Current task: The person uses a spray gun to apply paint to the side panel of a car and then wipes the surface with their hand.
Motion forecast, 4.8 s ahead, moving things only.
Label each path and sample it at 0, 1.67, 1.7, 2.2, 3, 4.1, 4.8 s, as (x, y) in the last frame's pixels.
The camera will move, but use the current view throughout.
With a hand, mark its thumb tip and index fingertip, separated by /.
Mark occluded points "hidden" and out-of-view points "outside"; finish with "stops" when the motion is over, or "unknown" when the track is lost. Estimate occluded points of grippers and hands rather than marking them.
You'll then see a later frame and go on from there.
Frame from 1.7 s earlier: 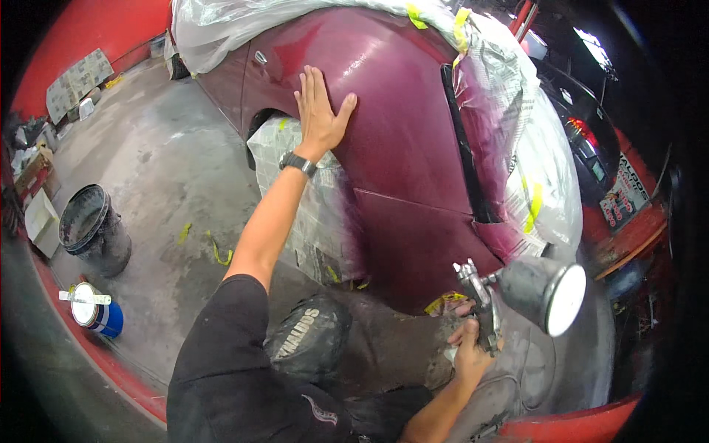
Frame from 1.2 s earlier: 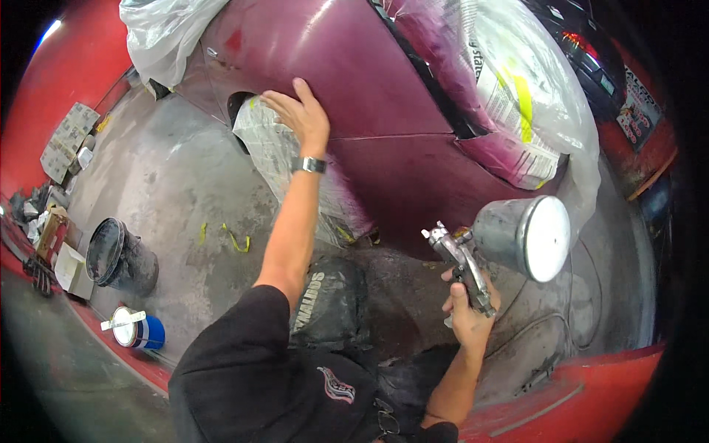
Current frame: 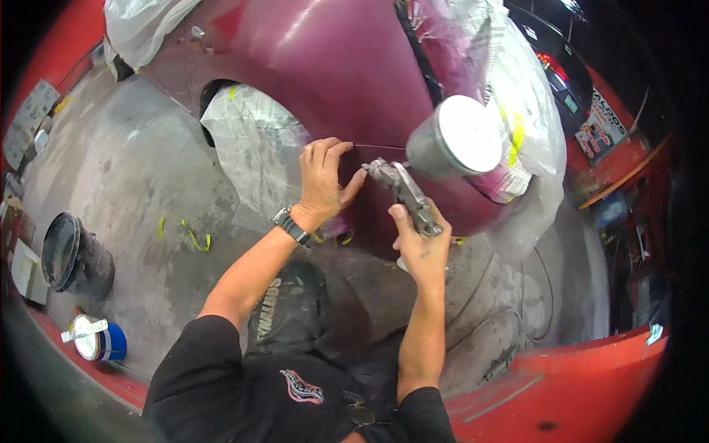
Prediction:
metal spray gun with paint cup: (405, 186) (486, 220) (487, 221) (492, 230) (481, 228) (449, 206) (400, 155)
left hand: (361, 169)/(349, 142) (441, 157)/(444, 145) (442, 156)/(445, 144) (439, 154)/(444, 146) (418, 111)/(398, 54) (378, 75)/(343, 21) (268, 32)/(223, 39)
right hand: (394, 204)/(400, 204) (476, 240)/(477, 233) (478, 241)/(479, 234) (484, 247)/(481, 238) (475, 251)/(471, 243) (441, 237)/(440, 224) (389, 181)/(396, 179)

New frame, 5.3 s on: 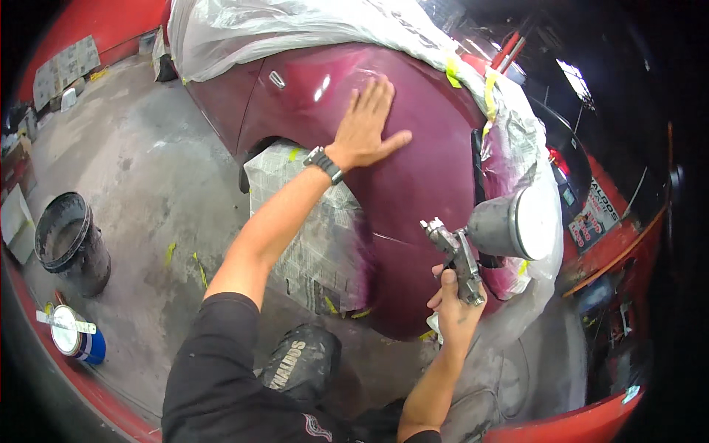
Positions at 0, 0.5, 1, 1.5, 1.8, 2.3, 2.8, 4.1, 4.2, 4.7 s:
metal spray gun with paint cup: (456, 248) (475, 266) (479, 277) (481, 285) (478, 289) (476, 305) (465, 307) (427, 362) (424, 360) (425, 356)
left hand: (408, 134)/(390, 85) (432, 241)/(454, 204) (422, 235)/(454, 195) (427, 195)/(452, 147) (402, 130)/(375, 87) (370, 144)/(342, 109) (368, 149)/(331, 118) (378, 320)/(409, 318) (367, 332)/(395, 328) (376, 338)/(407, 327)
right hand: (445, 267)/(443, 270) (465, 281)/(465, 279) (470, 293)/(471, 285) (472, 303)/(474, 294) (469, 309)/(468, 302) (470, 321)/(466, 320) (459, 324)/(459, 317) (430, 369)/(415, 362) (427, 368)/(411, 362) (422, 360)/(409, 360)

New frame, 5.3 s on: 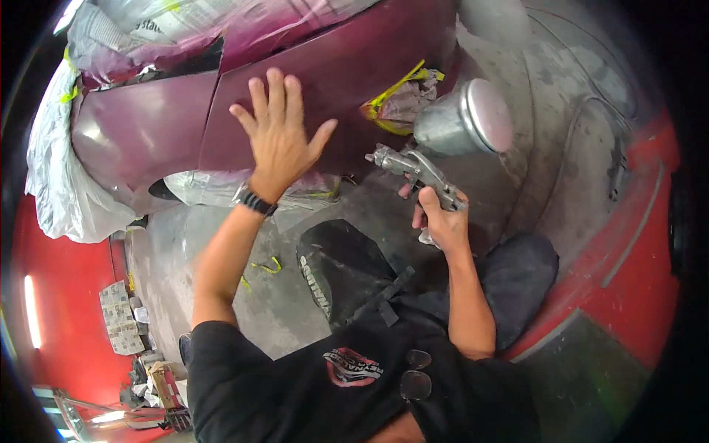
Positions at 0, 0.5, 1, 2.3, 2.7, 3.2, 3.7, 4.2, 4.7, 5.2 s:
metal spray gun with paint cup: (412, 166) (412, 171) (425, 171) (451, 164) (461, 160) (458, 157) (433, 156) (435, 164) (434, 164) (429, 165)
left hand: (336, 122)/(305, 79) (336, 180)/(342, 142) (344, 172)/(333, 127) (379, 85)/(382, 25) (435, 43)/(439, 3) (352, 145)/(374, 95) (325, 204)/(337, 175) (360, 114)/(355, 63) (356, 158)/(361, 108) (330, 174)/(337, 134)
right hand: (422, 182)/(410, 178) (419, 188)/(407, 182) (436, 192)/(420, 181) (452, 191)/(439, 169) (467, 188)/(450, 170) (467, 179)/(448, 173) (441, 172)/(425, 167) (443, 183)/(426, 172) stops

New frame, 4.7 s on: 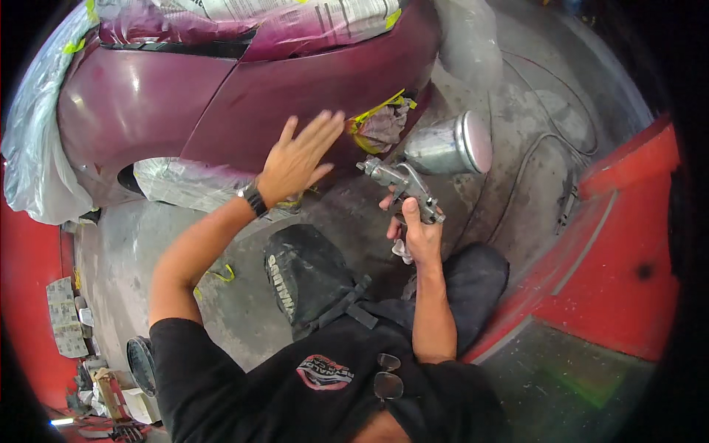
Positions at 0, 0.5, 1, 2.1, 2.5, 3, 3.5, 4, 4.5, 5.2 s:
metal spray gun with paint cup: (403, 179) (399, 179) (394, 184) (390, 167) (382, 177) (402, 172) (389, 152) (361, 173) (358, 173) (389, 168)
left hand: (327, 170)/(341, 124) (300, 184)/(314, 145) (265, 131)/(225, 99) (347, 160)/(296, 174) (232, 104)/(179, 130) (365, 235)/(361, 207) outside/(418, 437) (350, 238)/(363, 252) (318, 173)/(279, 185) (296, 141)/(252, 165)
right hand: (409, 194)/(392, 188) (409, 193)/(391, 188) (406, 204)/(390, 193) (392, 196)/(389, 187) (386, 202)/(385, 193) (402, 194)/(395, 187) (389, 164)/(386, 178) (360, 190)/(368, 193) (358, 190)/(362, 190) (392, 188)/(392, 190)

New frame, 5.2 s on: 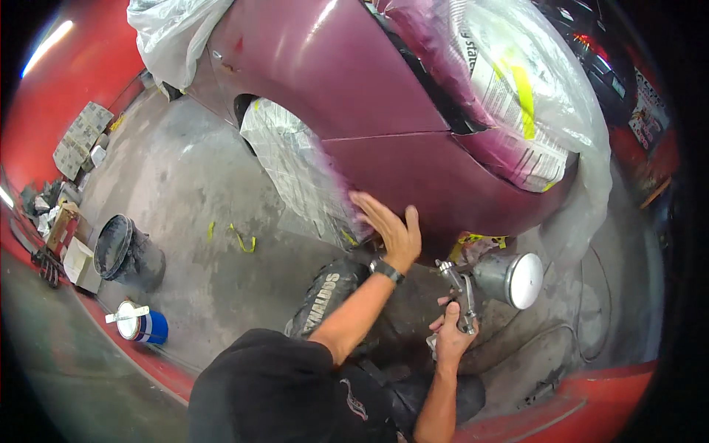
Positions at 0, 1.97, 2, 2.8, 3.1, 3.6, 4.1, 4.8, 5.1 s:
metal spray gun with paint cup: (460, 282) (460, 279) (461, 279) (466, 284) (460, 282) (460, 279) (446, 278) (443, 286) (444, 300)
left hand: (410, 205)/(361, 194) (428, 263)/(424, 261) (426, 259)/(421, 257) (448, 231)/(392, 174) (431, 246)/(386, 204) (381, 223)/(391, 239) (367, 215)/(388, 210) (384, 214)/(399, 217) (388, 230)/(400, 247)
right hand: (452, 299)/(448, 298) (456, 287)/(443, 291) (457, 287)/(444, 290) (459, 293)/(449, 295) (459, 292)/(447, 293) (451, 291)/(446, 293) (442, 290)/(432, 292) (436, 293)/(428, 296) (442, 301)/(425, 299)

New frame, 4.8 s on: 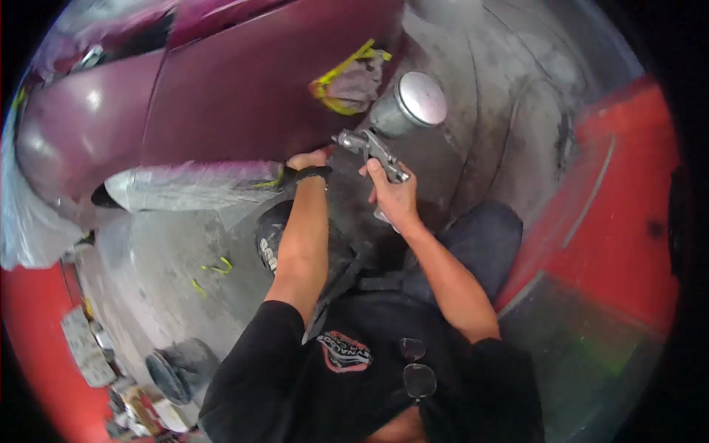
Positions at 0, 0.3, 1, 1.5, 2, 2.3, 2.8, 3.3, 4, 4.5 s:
metal spray gun with paint cup: (370, 145) (394, 152) (414, 144) (392, 148) (379, 146) (389, 146) (389, 150) (403, 144) (406, 149) (393, 153)
left hand: (285, 132)/(302, 121) (299, 141)/(325, 143) (321, 138)/(357, 134) (254, 152)/(280, 153) (313, 151)/(333, 128) (343, 142)/(355, 122) (304, 165)/(324, 149) (365, 122)/(376, 99) (359, 127)/(373, 107) (302, 197)/(302, 183)
right hand: (368, 158)/(368, 165) (392, 155)/(378, 166) (413, 146)/(395, 155) (391, 151)/(374, 160) (382, 151)/(365, 159) (390, 150)/(373, 155) (389, 152)/(372, 160) (401, 148)/(386, 155) (405, 150)/(389, 155) (390, 151)/(379, 156)

